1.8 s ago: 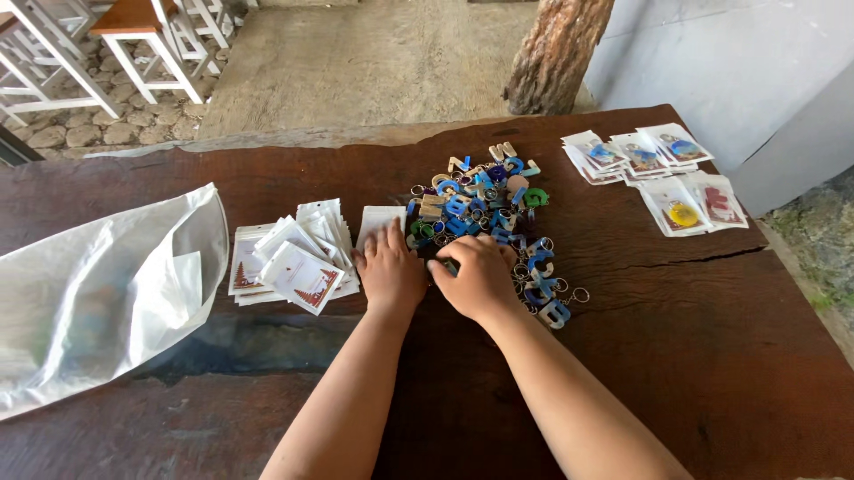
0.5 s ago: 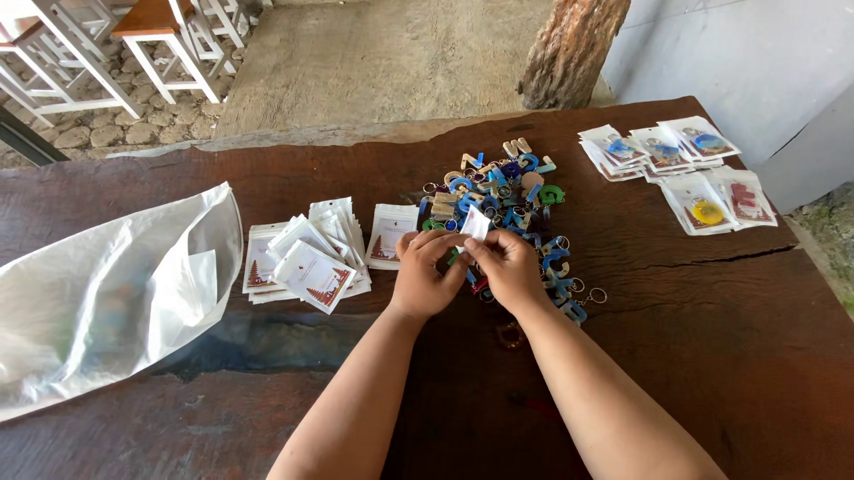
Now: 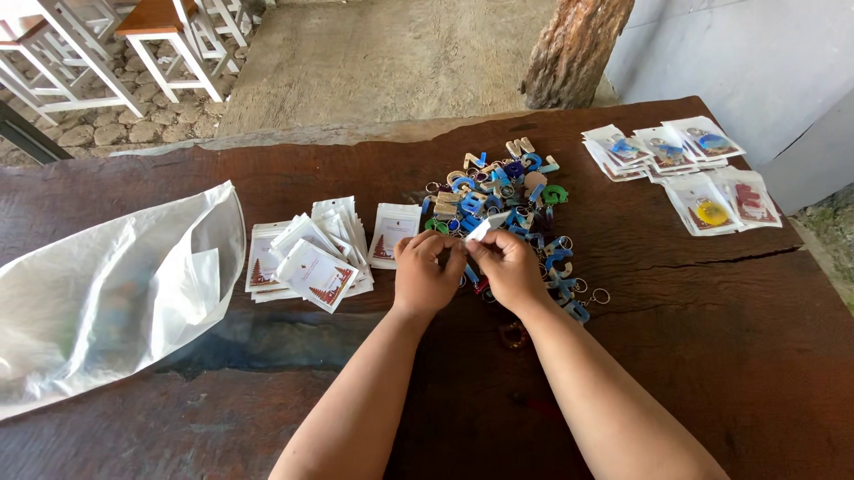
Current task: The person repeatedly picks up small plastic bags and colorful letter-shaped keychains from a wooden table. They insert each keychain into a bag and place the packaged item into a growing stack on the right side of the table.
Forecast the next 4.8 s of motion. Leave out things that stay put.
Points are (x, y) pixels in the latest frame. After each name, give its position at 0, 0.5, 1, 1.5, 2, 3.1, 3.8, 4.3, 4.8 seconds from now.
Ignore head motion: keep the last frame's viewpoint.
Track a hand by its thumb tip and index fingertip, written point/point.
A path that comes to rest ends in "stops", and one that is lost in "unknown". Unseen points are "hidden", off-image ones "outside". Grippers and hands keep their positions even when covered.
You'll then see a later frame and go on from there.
small white printed plastic bag: (486, 228) (482, 224) (480, 230) (465, 221) (428, 243) (433, 253) (430, 252) (443, 255) (431, 249)
left hand: (459, 245)/(460, 249) (469, 242)/(467, 240) (462, 245)/(463, 243) (457, 238)/(460, 245) (376, 228)/(420, 201) (419, 227)/(431, 216) (436, 230)/(435, 223) (451, 234)/(449, 229) (441, 231)/(437, 224)
right hand: (466, 239)/(471, 253) (474, 245)/(466, 256) (474, 252)/(481, 255) (493, 244)/(494, 255) (448, 254)/(448, 274) (450, 255)/(453, 258) (459, 257)/(463, 267) (459, 252)/(465, 258) (447, 265)/(451, 264)

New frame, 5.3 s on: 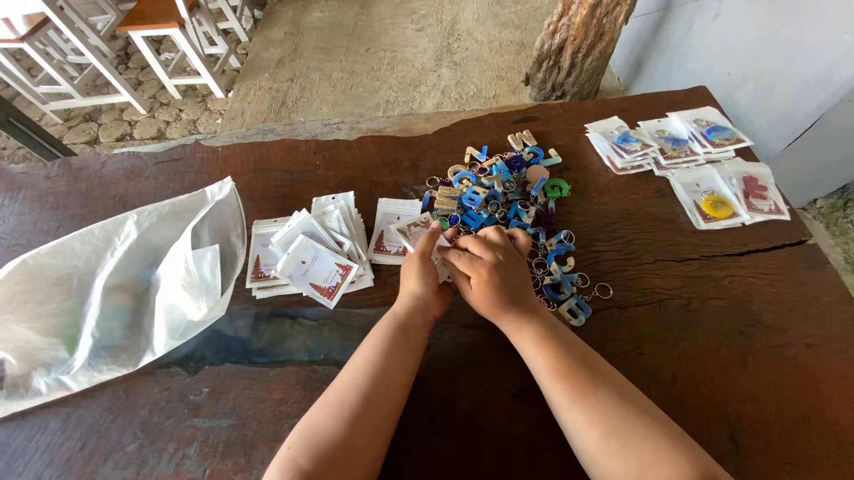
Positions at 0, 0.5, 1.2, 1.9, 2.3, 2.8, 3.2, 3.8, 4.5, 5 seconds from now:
small white printed plastic bag: (427, 243) (427, 247) (432, 248) (428, 247) (425, 245) (430, 245) (431, 246) (444, 245) (436, 244) (444, 240)
light blue letter keychain: (538, 187) (538, 187) (538, 178) (503, 213) (458, 269) (459, 268) (442, 249) (432, 234) (429, 240) (433, 233)
left hand: (434, 230)/(448, 233) (430, 222)/(435, 218) (432, 227)/(439, 212) (424, 225)/(434, 210) (417, 224)/(428, 207) (420, 223)/(433, 205) (421, 227)/(435, 205) (442, 229)/(457, 212) (419, 223)/(442, 207) (447, 234)/(464, 216)
right hand: (445, 256)/(448, 259) (453, 267)/(441, 250) (527, 185)/(544, 195) (493, 225)/(489, 234) (463, 275)/(463, 270) (461, 280)/(470, 270) (450, 273)/(457, 269) (433, 313)/(450, 247) (438, 306)/(449, 260) (440, 299)/(458, 243)

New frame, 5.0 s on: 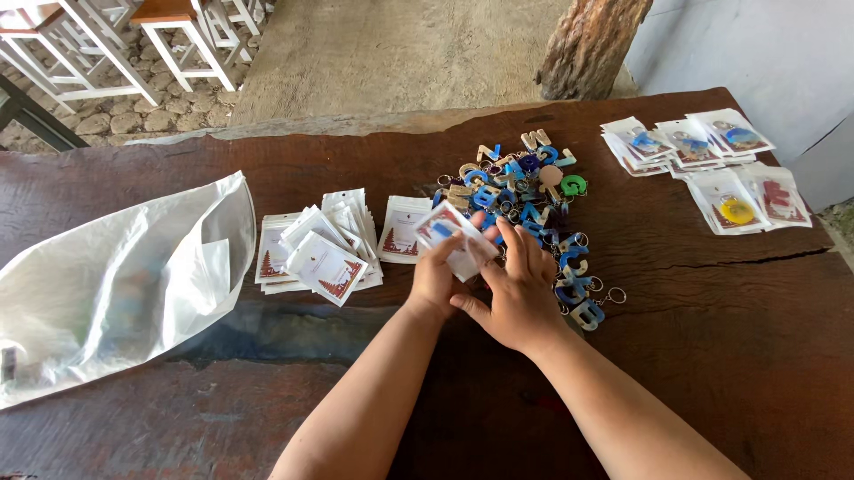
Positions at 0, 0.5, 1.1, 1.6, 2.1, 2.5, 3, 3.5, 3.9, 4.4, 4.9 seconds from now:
small white printed plastic bag: (456, 240) (456, 232) (505, 237) (491, 265) (487, 265) (493, 271) (498, 268) (502, 265) (495, 271) (499, 267) (502, 266)
light blue letter keychain: (446, 232) (446, 227) (493, 249) (491, 277) (487, 276) (494, 280) (501, 278) (505, 274) (496, 281) (499, 276) (502, 275)
left hand: (460, 233)/(477, 215) (464, 230)/(468, 224) (469, 245)/(479, 242) (499, 254)/(493, 253) (491, 250)/(488, 252) (498, 252)/(494, 249) (504, 252)/(495, 259) (494, 247)/(488, 253) (492, 249)/(487, 252) (488, 244)/(483, 258) (490, 247)/(483, 267)
right hand: (452, 299)/(470, 243) (466, 273)/(488, 280) (536, 230)/(534, 233) (511, 244)/(529, 238) (504, 252)/(518, 238) (503, 248)/(501, 259) (507, 248)/(506, 257) (505, 247)/(507, 257) (497, 251)/(507, 267) (511, 241)/(516, 265) (512, 238)/(519, 267)

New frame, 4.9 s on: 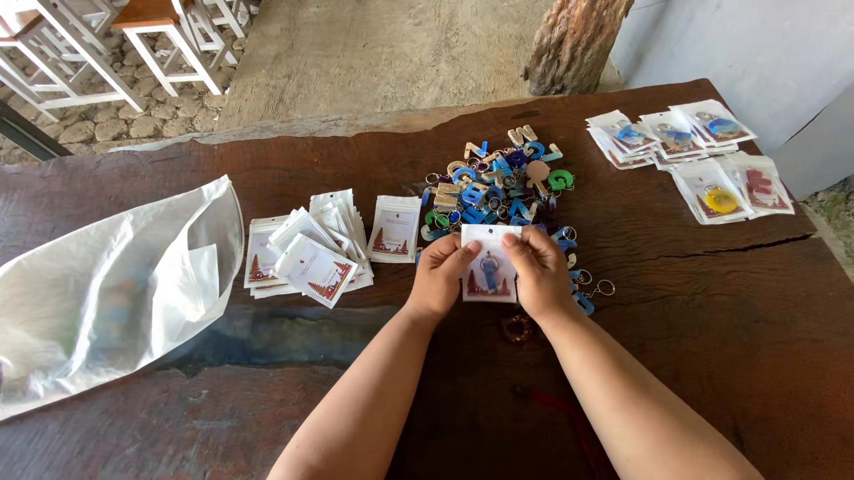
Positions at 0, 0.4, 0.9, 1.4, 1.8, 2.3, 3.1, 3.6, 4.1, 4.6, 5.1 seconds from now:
small white printed plastic bag: (490, 263) (487, 269) (497, 252) (482, 229) (489, 222) (637, 207) (670, 195) (662, 200) stops
light blue letter keychain: (490, 272) (490, 279) (501, 263) (490, 242) (495, 233) (643, 214) (671, 201) (665, 206) stops
small white printed plastic bag: (395, 227) (395, 227) (395, 227) (395, 227) (395, 227) (395, 227) (395, 227) (395, 227) (400, 217) (467, 212) (473, 226)
left hand: (478, 245)/(472, 265) (478, 251)/(466, 264) (500, 258)/(489, 257) (481, 235)/(477, 239) (478, 241)/(479, 234) (479, 246)/(487, 234) (485, 249)/(494, 243) (478, 244)/(482, 238) (425, 247)/(405, 214) (447, 232)/(461, 215) (469, 254)/(477, 236)
right hand: (499, 234)/(507, 263) (496, 240)/(502, 266) (510, 234)/(507, 249) (477, 266)/(499, 244) (481, 256)/(507, 240) (631, 228)/(650, 218) (628, 218)/(657, 212) (584, 220)/(590, 219) (478, 265)/(484, 260) (519, 216)/(497, 229) (489, 232)/(490, 252)

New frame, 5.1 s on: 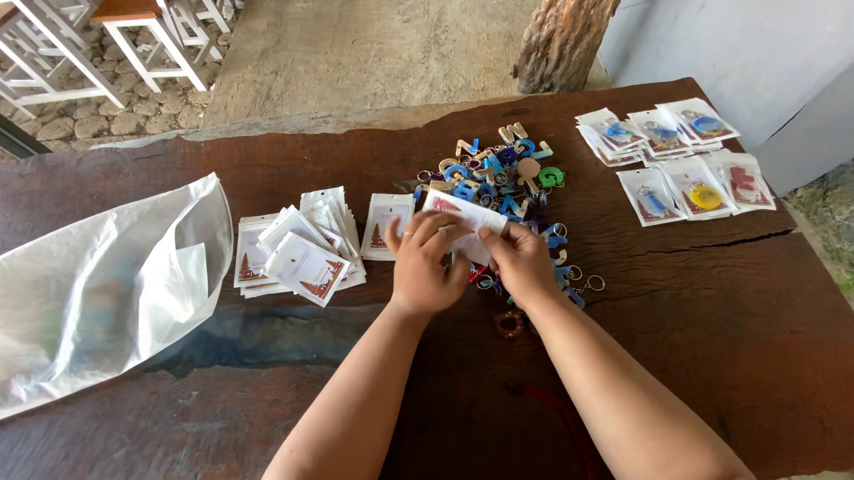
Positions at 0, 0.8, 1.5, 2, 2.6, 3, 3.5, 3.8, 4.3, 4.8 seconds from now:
small white printed plastic bag: (466, 224) (484, 233) (495, 231) (490, 232) (485, 236) (484, 234) (491, 228) (484, 218) (468, 222) (489, 225)
left hand: (461, 252)/(469, 234) (463, 241)/(469, 238) (479, 248)/(482, 235) (472, 245)/(477, 241) (464, 239)/(466, 244) (463, 243)/(465, 245) (476, 254)/(483, 240) (474, 247)/(477, 243) (454, 245)/(455, 243) (473, 247)/(477, 244)
right hand: (482, 229)/(482, 250) (467, 232)/(476, 254) (487, 237)/(491, 254) (480, 239)/(489, 257) (478, 245)/(493, 259) (481, 245)/(493, 261) (484, 240)/(491, 256) (477, 238)/(489, 256) (471, 256)/(486, 263) (491, 242)/(498, 253)

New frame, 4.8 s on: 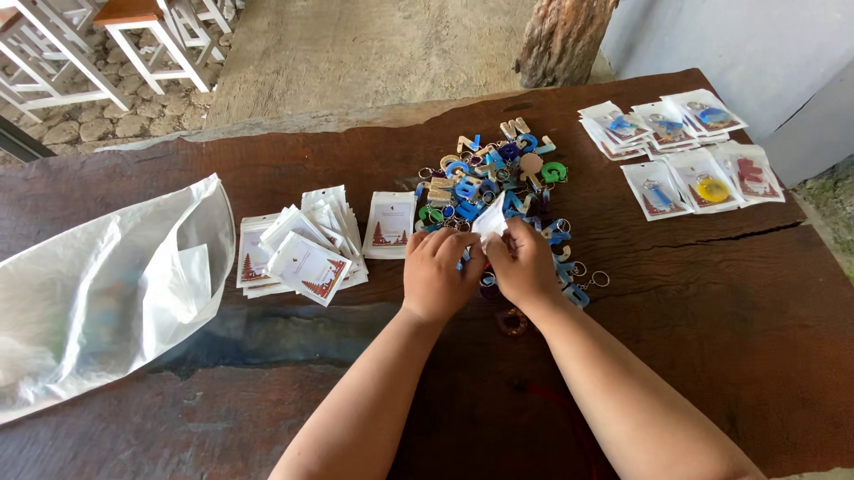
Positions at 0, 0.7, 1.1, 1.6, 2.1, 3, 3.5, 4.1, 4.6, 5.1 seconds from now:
small white printed plastic bag: (490, 221) (476, 212) (483, 213) (436, 238) (432, 239) (421, 239) (424, 239) (422, 241) (423, 240) (416, 238)
blue letter keychain: hidden hidden hidden hidden hidden hidden hidden (513, 234) (525, 208) (457, 258)
left hand: (474, 244)/(478, 241) (482, 248)/(481, 246) (476, 240)/(478, 264) (408, 226)/(445, 205) (397, 219)/(434, 202) (396, 221)/(429, 214) (412, 218)/(427, 212) (407, 213)/(423, 206) (405, 214)/(423, 205) (390, 214)/(418, 206)
right hand: (492, 239)/(500, 250) (492, 232)/(495, 237) (505, 221)/(508, 226) (461, 257)/(473, 235) (461, 254)/(464, 255) (432, 288)/(442, 256) (429, 307)/(435, 252) (501, 245)/(521, 227) (514, 209)/(526, 207) (455, 261)/(445, 247)

